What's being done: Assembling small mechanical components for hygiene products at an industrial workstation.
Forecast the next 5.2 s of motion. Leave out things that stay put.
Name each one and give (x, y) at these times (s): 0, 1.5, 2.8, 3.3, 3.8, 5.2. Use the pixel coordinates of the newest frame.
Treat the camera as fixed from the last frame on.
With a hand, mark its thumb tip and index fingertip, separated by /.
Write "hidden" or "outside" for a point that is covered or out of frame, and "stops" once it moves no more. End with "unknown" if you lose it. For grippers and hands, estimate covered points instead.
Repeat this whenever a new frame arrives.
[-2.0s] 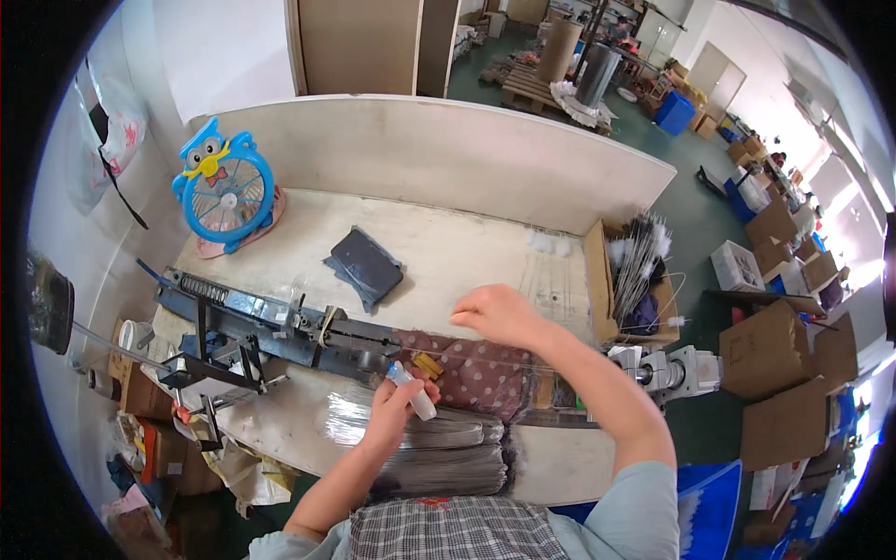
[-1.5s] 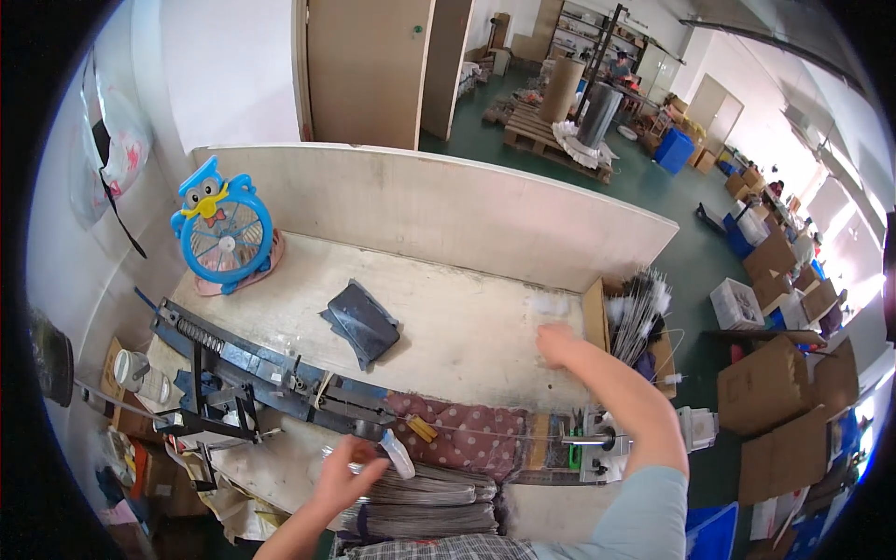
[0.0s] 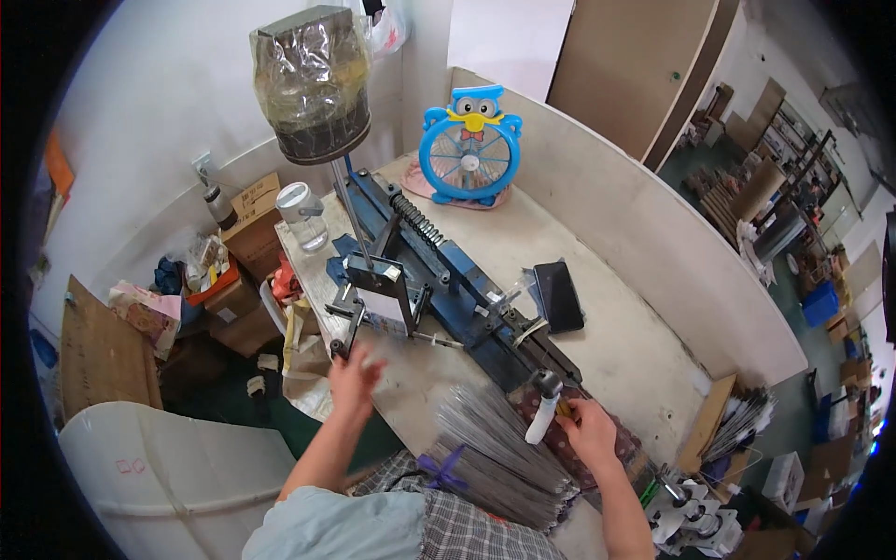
yellow bristle clip: (564, 409) (616, 433) (590, 405) (590, 402) (588, 395) (573, 409)
metal brush wire: (639, 429) (639, 429) hidden hidden hidden (614, 420)
white bristle tuft: hidden (645, 424) (623, 399) (629, 404) (624, 405) (645, 415)
left hand: (363, 347)/(357, 341) (594, 426)/(593, 431) (561, 392)/(576, 397) (574, 402)/(574, 402) (566, 399)/(576, 399) (553, 388)/(572, 399)
right hand: (561, 418)/(571, 404) (619, 440)/(620, 427) (585, 411)/(598, 394) (594, 421)/(599, 407) (585, 416)/(600, 397) (603, 435)/(612, 424)

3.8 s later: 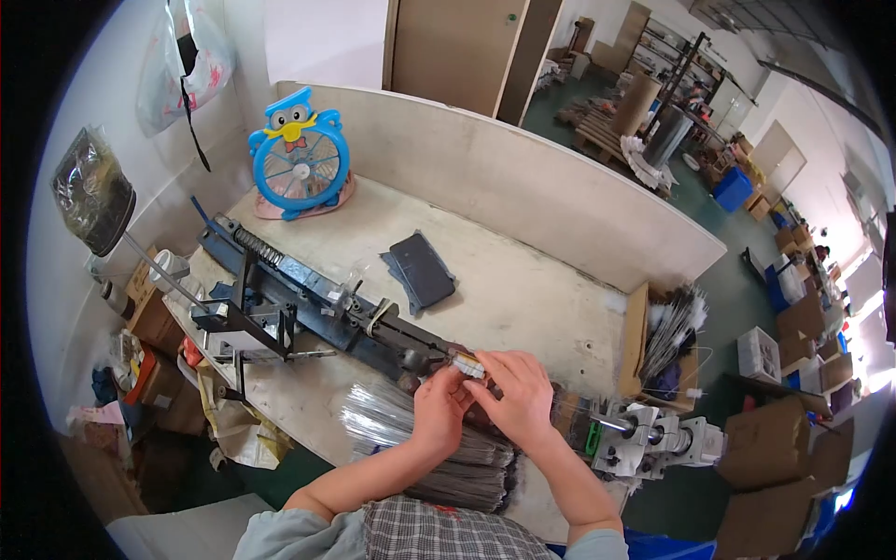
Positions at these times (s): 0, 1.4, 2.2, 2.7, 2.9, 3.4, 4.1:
white-wrapped clamp lever handle: (435, 395) (435, 395) (435, 395) (432, 409) (395, 387) (352, 370) (352, 370)
yellow bristle clip: (469, 360) (465, 377) stops
metal brush wire: hidden (498, 378) (532, 394) (532, 394) (532, 394) (581, 410) hidden
metal brush wire: hidden hidden hidden hidden (500, 439) (623, 399) (544, 384)
white bristle tuft: (469, 367) (498, 371) (498, 371) (498, 371) (498, 371) hidden hidden
left hand: (453, 370)/(464, 366) (431, 364)/(463, 367) (200, 364)/(212, 369) (448, 396)/(448, 393) (421, 350)/(439, 364) (561, 427)/(561, 420) (520, 429)/(531, 417)
right hand: (476, 381)/(482, 358) (502, 395)/(506, 381) (508, 443)/(503, 443) (525, 452)/(519, 439) (527, 460)/(524, 443) (658, 409)/(654, 395) (572, 407)/(572, 404)

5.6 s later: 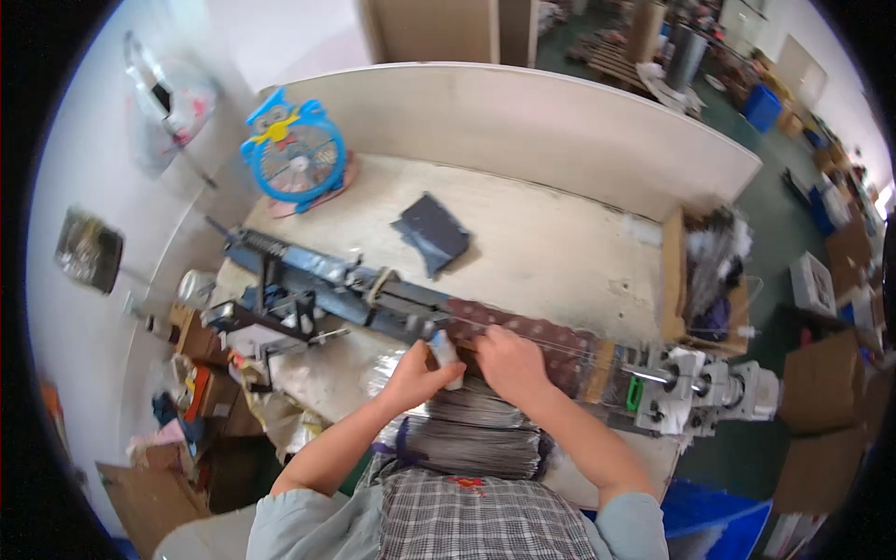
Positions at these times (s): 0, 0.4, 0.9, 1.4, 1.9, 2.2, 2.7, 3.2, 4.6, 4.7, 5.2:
yellow bristle clip: (479, 346) (481, 357) (515, 328) (542, 345) (486, 320) (487, 328) (477, 318) (482, 318) hidden hidden (484, 324)
white bristle tuft: hidden hidden hidden (526, 333) (463, 321) (449, 318) (444, 316) (444, 320) (449, 328) stops
left hand: (458, 364)/(447, 354) (323, 339)/(330, 345) (411, 366)/(412, 368) (517, 341)/(523, 343) (470, 330)/(478, 336) (451, 321)/(488, 327) (473, 329)/(482, 330) (470, 330)/(476, 327) (470, 328)/(477, 326) (472, 327)/(477, 324) (440, 322)/(478, 321)
right hand: (480, 356)/(483, 345) (491, 365)/(497, 353) (533, 337)/(532, 326) (553, 347)/(549, 335) (496, 324)/(498, 317) (497, 328)/(502, 318) (490, 335)/(484, 320) (488, 344)/(479, 320) (493, 339)/(493, 317) (492, 340)/(492, 321) (504, 340)/(509, 318)

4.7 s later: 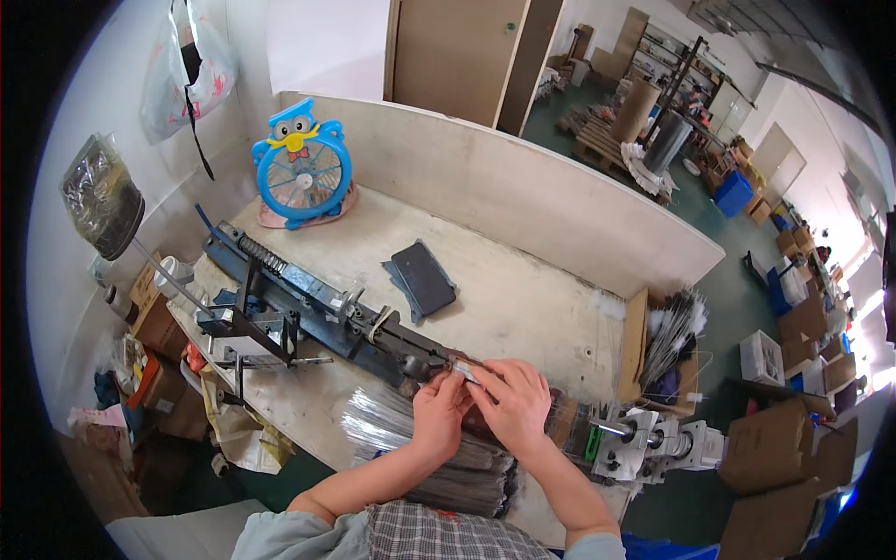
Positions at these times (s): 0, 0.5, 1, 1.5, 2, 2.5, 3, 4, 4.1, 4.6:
white-wrapped clamp lever handle: (440, 402) (440, 402) (440, 402) (440, 402) (440, 402) (409, 381) (391, 370) stops
metal brush wire: hidden hidden (495, 380) (531, 397) (531, 397) (531, 397) (531, 397) hidden hidden hidden
metal brush wire: hidden hidden hidden hidden hidden (498, 442) (624, 389) (556, 344) (547, 363) (503, 381)
white bristle tuft: (466, 371) (469, 371) (498, 372) (498, 372) (498, 372) (498, 372) (498, 372) hidden hidden hidden
left hand: (457, 374)/(462, 372) (428, 366)/(462, 369) (429, 376)/(456, 376) (208, 368)/(221, 373) (298, 391)/(309, 389) (404, 359)/(429, 381) (547, 439)/(552, 439) (556, 386)/(555, 384) (571, 380)/(573, 376) (436, 427)/(438, 421)
right hand: (476, 388)/(479, 370) (488, 388)/(496, 369) (501, 400)/(502, 384) (493, 447)/(494, 444) (503, 446)/(504, 446) (532, 456)/(529, 444) (650, 394)/(645, 383) (580, 400)/(582, 394) (574, 403)/(575, 398) (479, 388)/(482, 381)

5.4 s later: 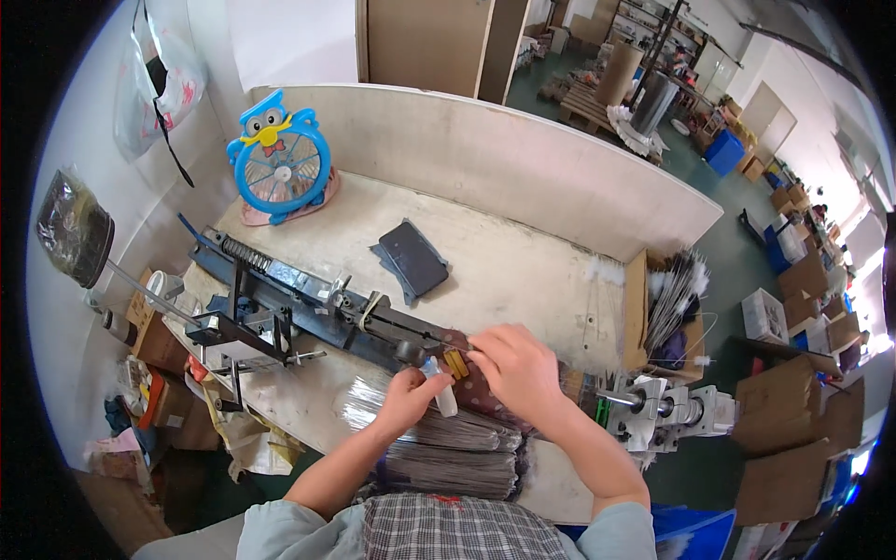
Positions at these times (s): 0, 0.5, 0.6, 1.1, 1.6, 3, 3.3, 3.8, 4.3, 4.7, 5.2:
yellow bristle clip: (455, 364) (459, 374) (460, 376) (475, 391) (514, 364) (475, 360) (475, 347) (470, 349) (468, 350) (466, 354) (464, 359)
metal brush wire: (483, 351) (503, 365) (503, 365) (503, 365) (503, 365) hidden hidden hidden hidden hidden hidden
white bristle tuft: hidden hidden hidden hidden (503, 364) (455, 351) (466, 351) (463, 357) stops
left hand: (449, 379)/(445, 386) (411, 374)/(401, 373) (342, 359)/(347, 362) (307, 364)/(312, 368) (489, 369)/(497, 369) (449, 353)/(465, 356) (454, 356)/(456, 355) (459, 357)/(459, 355) (460, 356)/(463, 355) (459, 357)/(461, 353) (441, 352)/(459, 352)
right hand: (476, 357)/(477, 350) (451, 384)/(462, 379) (462, 388)/(472, 382) (490, 396)/(491, 384) (524, 370)/(525, 357) (474, 359)/(477, 339) (479, 367)/(477, 353) (482, 368)/(480, 352) (478, 368)/(479, 347) (482, 368)/(486, 350) (496, 371)/(499, 365)

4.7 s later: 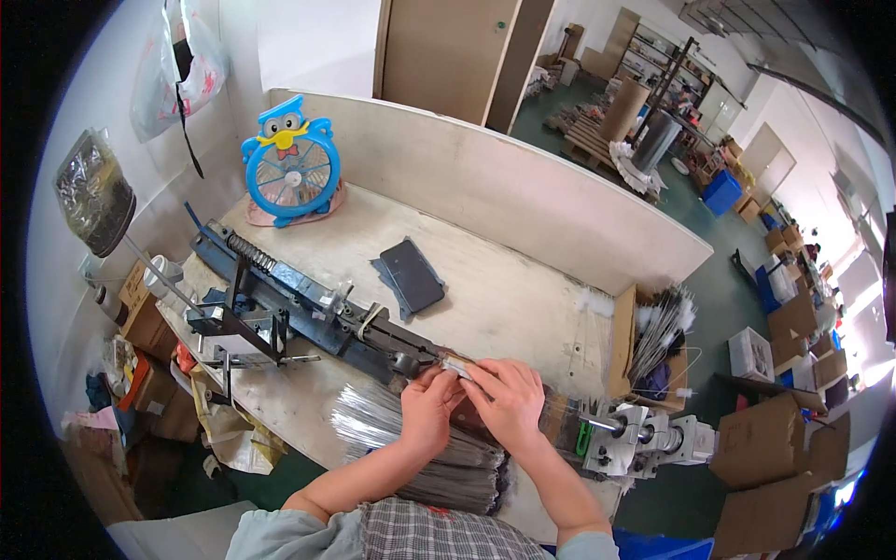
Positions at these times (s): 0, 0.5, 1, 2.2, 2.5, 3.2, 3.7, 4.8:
white-wrapped clamp lever handle: (420, 389) (420, 389) (420, 389) (439, 409) (418, 388) (390, 375) (390, 375) (438, 399)
metal brush wire: hidden hidden (515, 380) (537, 399) (537, 399) (537, 399) hidden hidden
metal brush wire: hidden hidden hidden hidden (501, 436) (603, 321) (525, 353) (437, 357)
white bristle tuft: (456, 367) (458, 373) (496, 374) (496, 374) (496, 374) (496, 374) hidden hidden
left hand: (450, 373)/(452, 369) (433, 367)/(449, 368) (433, 394)/(440, 382) (443, 396)/(445, 395) (390, 384)/(414, 402) (436, 420)/(465, 436) (558, 383)/(560, 380) (436, 392)/(426, 411)
right hand: (471, 385)/(477, 368) (484, 390)/(488, 384) (498, 398)/(499, 389) (502, 449)/(494, 435) (535, 451)/(529, 432) (596, 397)/(597, 388) (585, 393)/(587, 385) (440, 363)/(446, 363)

